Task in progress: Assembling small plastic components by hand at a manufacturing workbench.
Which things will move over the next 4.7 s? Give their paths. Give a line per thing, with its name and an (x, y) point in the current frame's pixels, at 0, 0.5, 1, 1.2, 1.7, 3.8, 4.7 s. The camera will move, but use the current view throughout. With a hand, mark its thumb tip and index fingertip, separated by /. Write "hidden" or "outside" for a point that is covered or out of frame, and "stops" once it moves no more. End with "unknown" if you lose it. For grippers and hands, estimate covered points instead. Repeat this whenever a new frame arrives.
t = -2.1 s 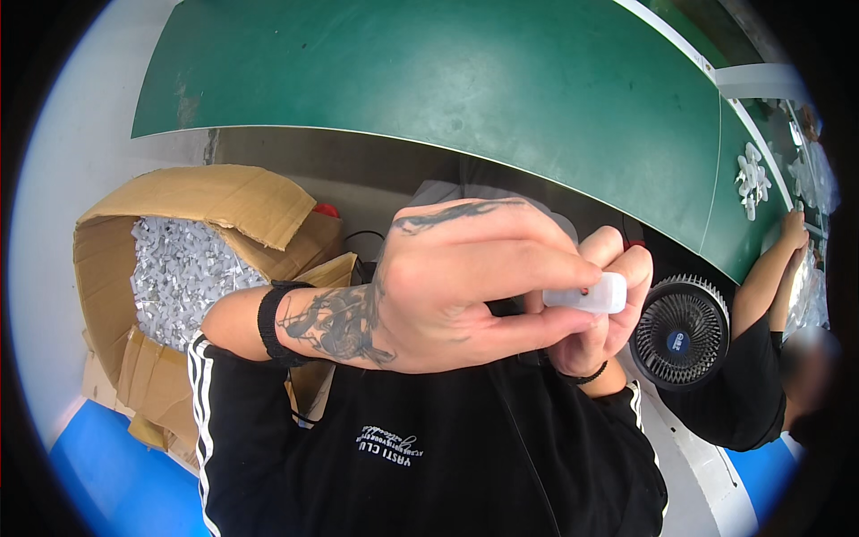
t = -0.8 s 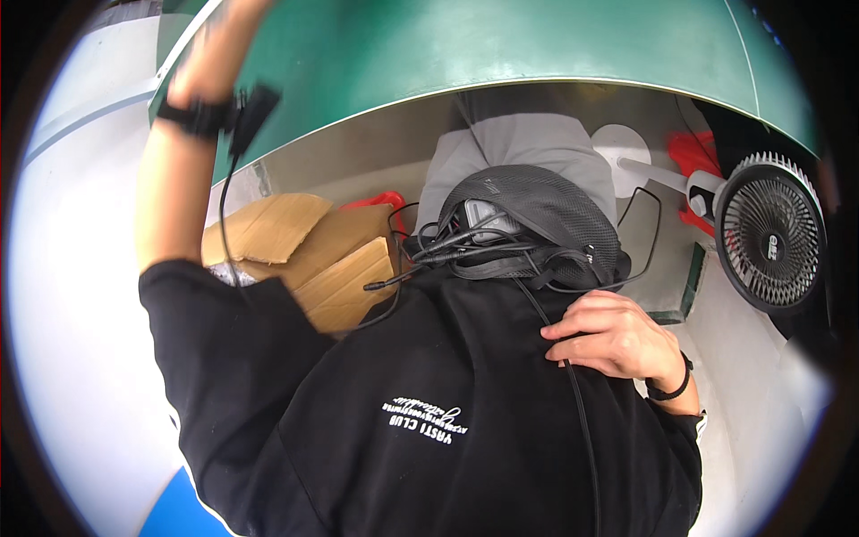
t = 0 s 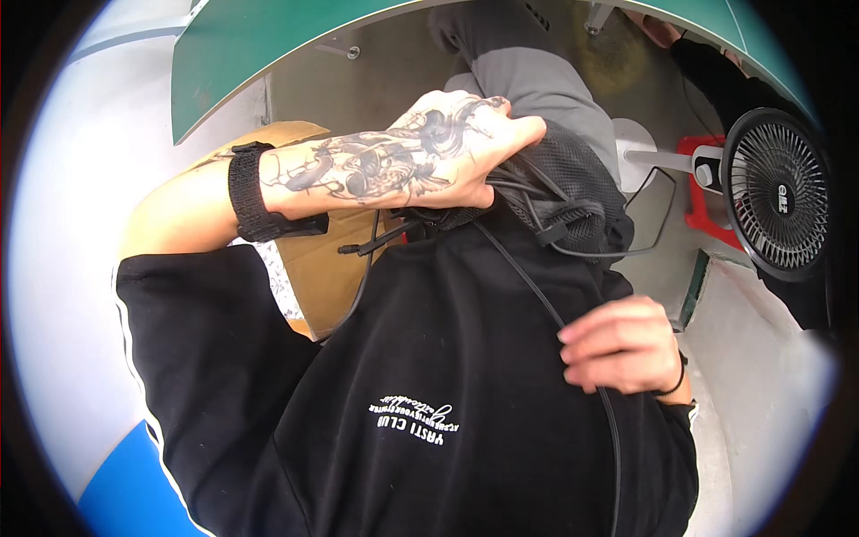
left hand: (480, 178)/(523, 135) (512, 184)/(541, 124) (513, 150)/(527, 92) (525, 143)/(536, 92) (524, 153)/(530, 92) (420, 158)/(429, 116) (507, 165)/(478, 146)
right hand: (576, 379)/(575, 369) (654, 457)/(643, 465) (560, 254)/(563, 243) (527, 246)/(516, 226) (588, 358)/(566, 317) (565, 179)/(574, 157) (487, 245)/(477, 239)

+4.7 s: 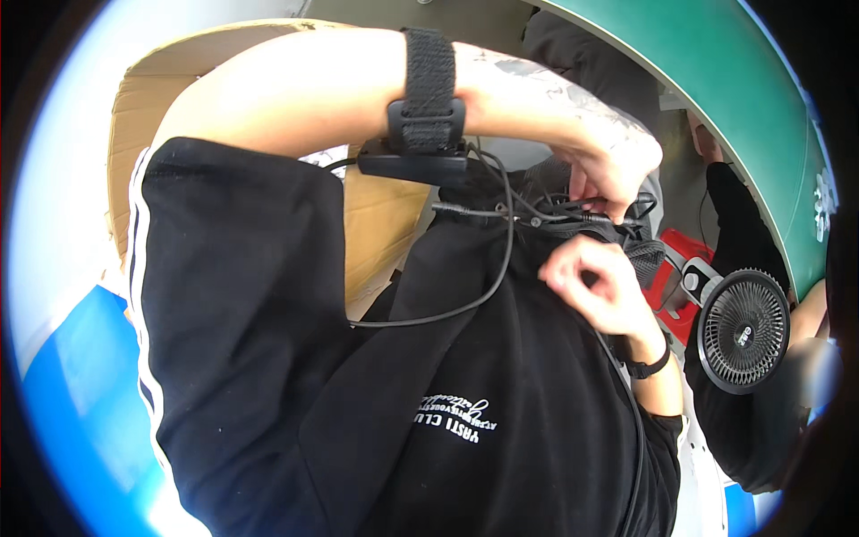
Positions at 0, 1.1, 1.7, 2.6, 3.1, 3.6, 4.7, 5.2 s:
left hand: (608, 217)/(599, 189) (572, 232)/(616, 197) (530, 200)/(576, 169) unknown
right hand: (555, 272)/(547, 262) (587, 391)/(602, 392) (600, 337)/(596, 280) (633, 173)/(636, 167) (674, 187)/(669, 164) (675, 201)/(662, 145) (789, 99)/(773, 88) (740, 114)/(769, 99)

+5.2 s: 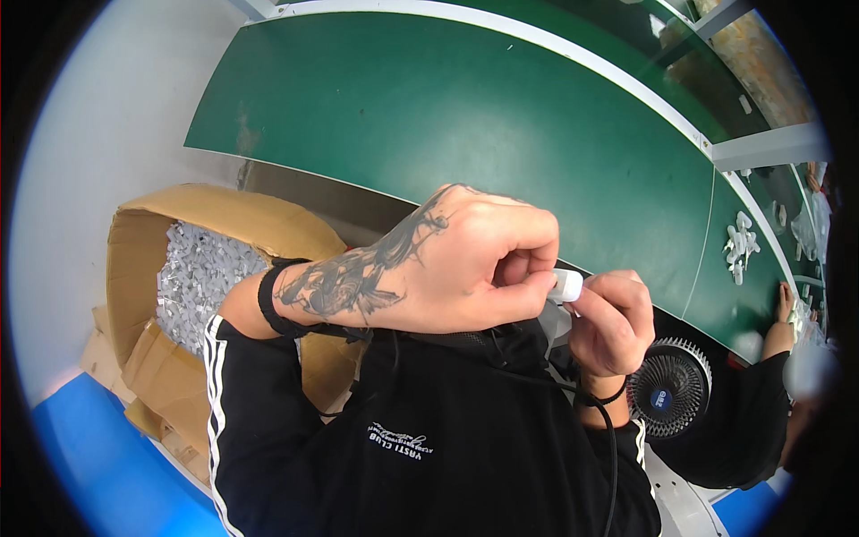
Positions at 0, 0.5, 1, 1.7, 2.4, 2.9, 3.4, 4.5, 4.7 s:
white plastic component with metal pin: (565, 286) (587, 277) (572, 280) (588, 309) (586, 305) (582, 309) (581, 321) hidden hidden
left hand: (534, 290)/(537, 268) (563, 295)/(584, 253) (553, 296)/(577, 258) (577, 316)/(595, 283) (580, 317)/(604, 282) (571, 329)/(602, 286) (557, 338)/(584, 301) (300, 186)/(311, 137) (166, 268)/(163, 265)
right hand: (561, 293)/(577, 287) (559, 290)/(597, 271) (566, 286)/(582, 272) (574, 300)/(573, 291) (570, 307)/(572, 286) (572, 314)/(581, 296) (564, 319)/(572, 310) (694, 152)/(675, 141) (698, 96)/(686, 92)

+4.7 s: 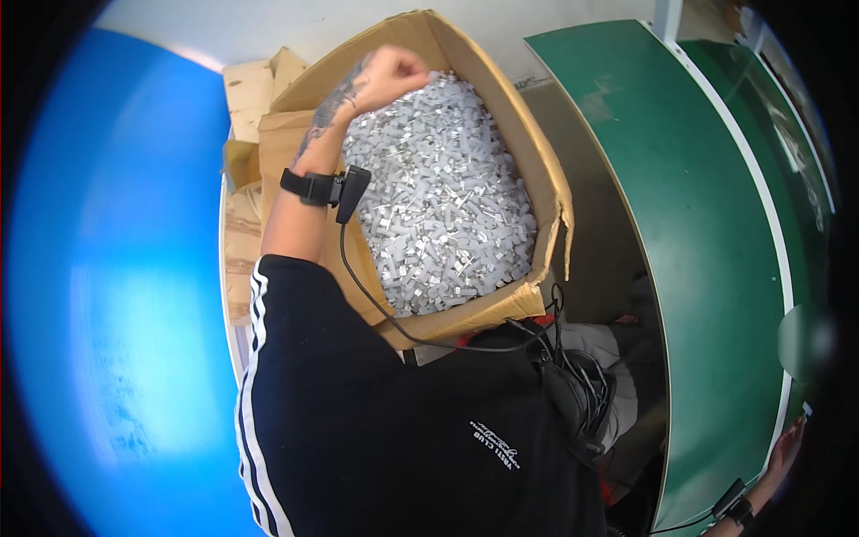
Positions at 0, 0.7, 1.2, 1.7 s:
white plastic component with metal pin: hidden (447, 112) (692, 392) (712, 431)
left hand: (431, 93)/(429, 88) (438, 129)/(438, 107) (659, 395)/(706, 372) (680, 413)/(707, 402)
right hand: (802, 430)/(801, 418) (760, 451)/(770, 421) (679, 392)/(701, 377) (713, 440)/(715, 429)

